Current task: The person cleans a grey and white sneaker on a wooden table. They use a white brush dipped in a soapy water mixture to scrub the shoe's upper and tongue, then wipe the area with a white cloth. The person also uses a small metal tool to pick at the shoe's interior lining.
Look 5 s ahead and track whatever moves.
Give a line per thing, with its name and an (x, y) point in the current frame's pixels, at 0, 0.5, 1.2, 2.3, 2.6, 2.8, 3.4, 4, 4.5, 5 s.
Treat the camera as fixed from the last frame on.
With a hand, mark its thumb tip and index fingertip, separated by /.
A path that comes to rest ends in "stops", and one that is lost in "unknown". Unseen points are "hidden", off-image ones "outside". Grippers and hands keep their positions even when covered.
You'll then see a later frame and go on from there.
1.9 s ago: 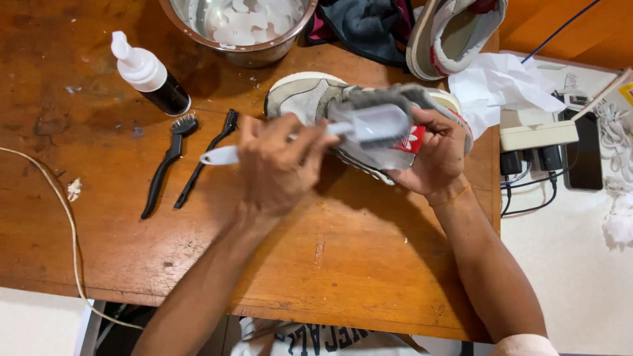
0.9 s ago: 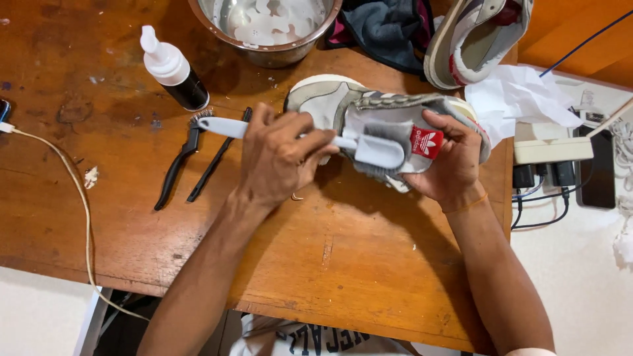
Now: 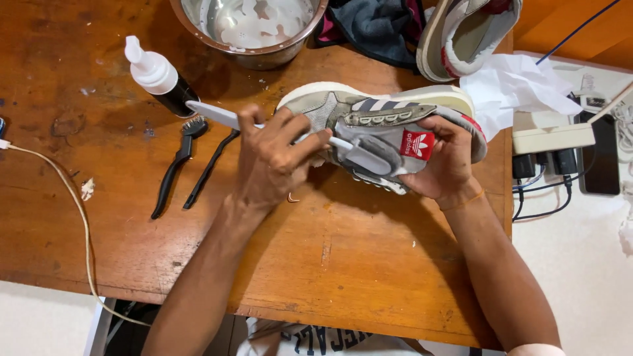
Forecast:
grey and white sneaker: (381, 129) (385, 126) (382, 130) (385, 124) (377, 123) (380, 125) (377, 121) (373, 125) (374, 126) (368, 121)
white long-handled scrub brush: (295, 133) (280, 124) (298, 142) (322, 128) (316, 127) (283, 128) (282, 127) (279, 144) (295, 149) (281, 143)
left hand: (328, 138)/(325, 141) (301, 132)/(313, 132) (327, 145)/(322, 141) (351, 133)/(349, 135) (346, 131)/(343, 136) (326, 126)/(317, 133) (326, 127)/(313, 143) (311, 142)/(307, 146) (314, 144)/(321, 142) (309, 143)/(301, 135)
right hand: (408, 110)/(407, 126) (405, 98)/(407, 115) (412, 128)/(403, 126) (388, 161)/(381, 120) (379, 164)/(373, 121) (385, 169)/(380, 129) (380, 168)/(378, 120) (384, 161)/(379, 119) (373, 182)/(364, 125) (396, 149)/(394, 126)

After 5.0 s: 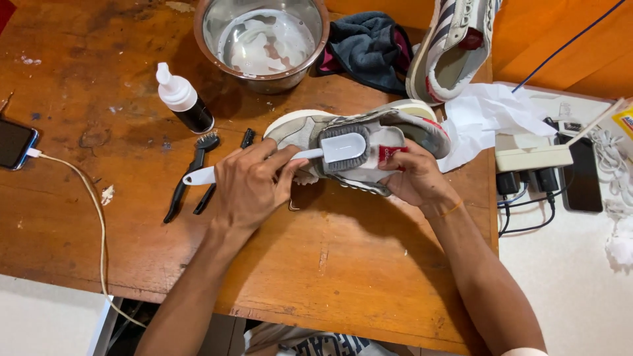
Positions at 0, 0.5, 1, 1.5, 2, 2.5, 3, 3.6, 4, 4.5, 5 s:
white long-handled scrub brush: (279, 160) (326, 160) (290, 157) (298, 149) (317, 159) (288, 147) (302, 153) (288, 167) (270, 165) (290, 168) (280, 174)
left hand: (304, 160)/(297, 154) (349, 161)/(343, 153) (320, 154)/(309, 146) (325, 153)/(313, 146) (341, 160)/(330, 154) (312, 140)/(301, 138) (328, 150)/(315, 146) (316, 164)/(307, 162) (300, 159)/(292, 159) (320, 172)/(307, 171) (299, 177)/(291, 177)
right hand: (383, 168)/(381, 148) (375, 180)/(370, 159) (371, 177)/(366, 148) (362, 174)/(356, 145) (362, 174)/(354, 162) (366, 173)/(360, 150) (370, 174)/(361, 148) (384, 136)/(361, 137) (387, 126)/(357, 126) stops

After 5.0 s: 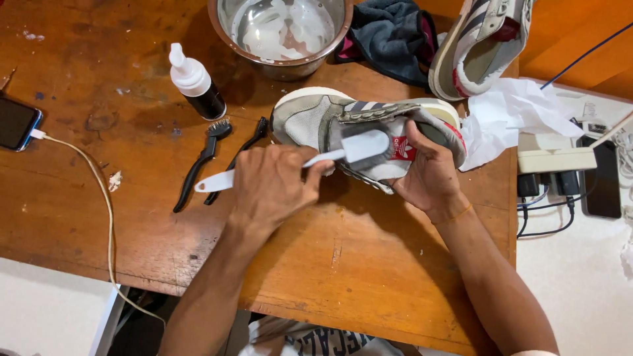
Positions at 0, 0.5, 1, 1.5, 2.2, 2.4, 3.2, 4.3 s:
white long-handled scrub brush: (295, 166) (281, 163) (280, 162) (283, 160) (286, 159) (287, 158) (297, 157) (284, 135)
left hand: (316, 170)/(306, 170) (302, 163)/(300, 173) (300, 158)/(298, 166) (306, 158)/(301, 166) (310, 154)/(302, 164) (305, 157)/(301, 165) (323, 159)/(322, 159) (309, 142)/(313, 141)

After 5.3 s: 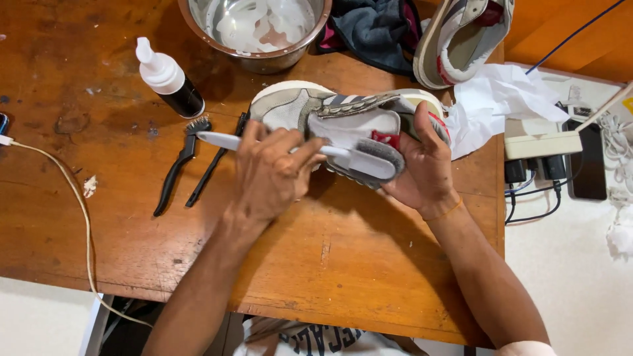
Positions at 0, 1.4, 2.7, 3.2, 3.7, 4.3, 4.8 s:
white long-handled scrub brush: (300, 149) (284, 163) (275, 163) (274, 142) (264, 135) (289, 135) (249, 128)
left hand: (320, 157)/(321, 147) (307, 161)/(303, 167) (306, 158)/(292, 163) (302, 146)/(290, 154) (306, 146)/(293, 155) (339, 145)/(319, 147) (299, 148)/(277, 152)
right hand: (422, 104)/(347, 117) (440, 102)/(340, 109) (380, 131)/(351, 127) (366, 155)/(349, 120) (365, 161)/(358, 144) (354, 156)/(350, 173) (353, 152)/(351, 175)

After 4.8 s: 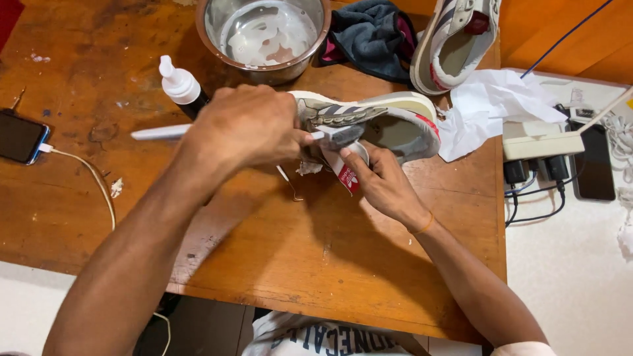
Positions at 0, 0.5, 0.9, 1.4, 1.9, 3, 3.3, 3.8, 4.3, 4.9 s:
grey and white sneaker: (351, 129) (352, 129) (350, 132) (347, 131) (346, 129) (351, 156) stops
white long-handled scrub brush: (252, 132) (285, 136) (239, 134) (236, 144) (245, 148) (282, 138) (279, 137) (270, 110) (267, 112) (247, 117)
left hand: (297, 149)/(278, 153) (325, 151)/(313, 139) (284, 155)/(268, 153) (273, 143)/(268, 152) (271, 144)/(272, 136) (320, 153)/(310, 153) (315, 152)/(307, 155) (301, 127)/(294, 134) (289, 132)/(283, 132) (276, 128)/(273, 127)
right hand: (348, 152)/(347, 174) (343, 156)/(353, 185) (340, 159)/(353, 185) (356, 133)/(354, 154) (358, 135)/(358, 143) (350, 132)/(343, 132) (352, 136)/(345, 138) (354, 143)/(345, 148) (360, 138)/(357, 147) (356, 131)/(356, 144)

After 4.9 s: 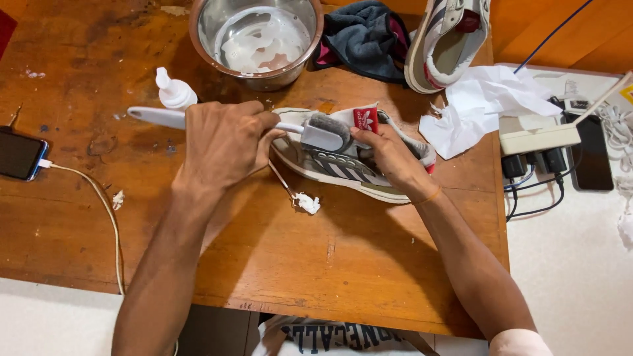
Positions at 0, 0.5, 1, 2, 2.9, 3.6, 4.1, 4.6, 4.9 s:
grey and white sneaker: (352, 154) (344, 156) (345, 155) (343, 163) (343, 166) stops
white long-handled scrub brush: (245, 123) (254, 147) (244, 158) (230, 198) stops
small crumpled white tissue wad: (308, 204) (308, 204) (308, 204) hidden (307, 151) (305, 151) (307, 150) (316, 161) (310, 158)
left hand: (274, 132)/(270, 131) (277, 141)/(275, 134) (252, 167)/(255, 140) (301, 218)/(303, 214) (305, 164)/(308, 153) (299, 168)/(304, 154) (301, 165)/(306, 152) (309, 173)/(314, 168) (306, 172)/(307, 165)
right hand: (353, 132)/(353, 145) (357, 122)/(351, 125) (370, 110)/(354, 118) (359, 164)/(359, 160) (358, 160)/(351, 152) stops

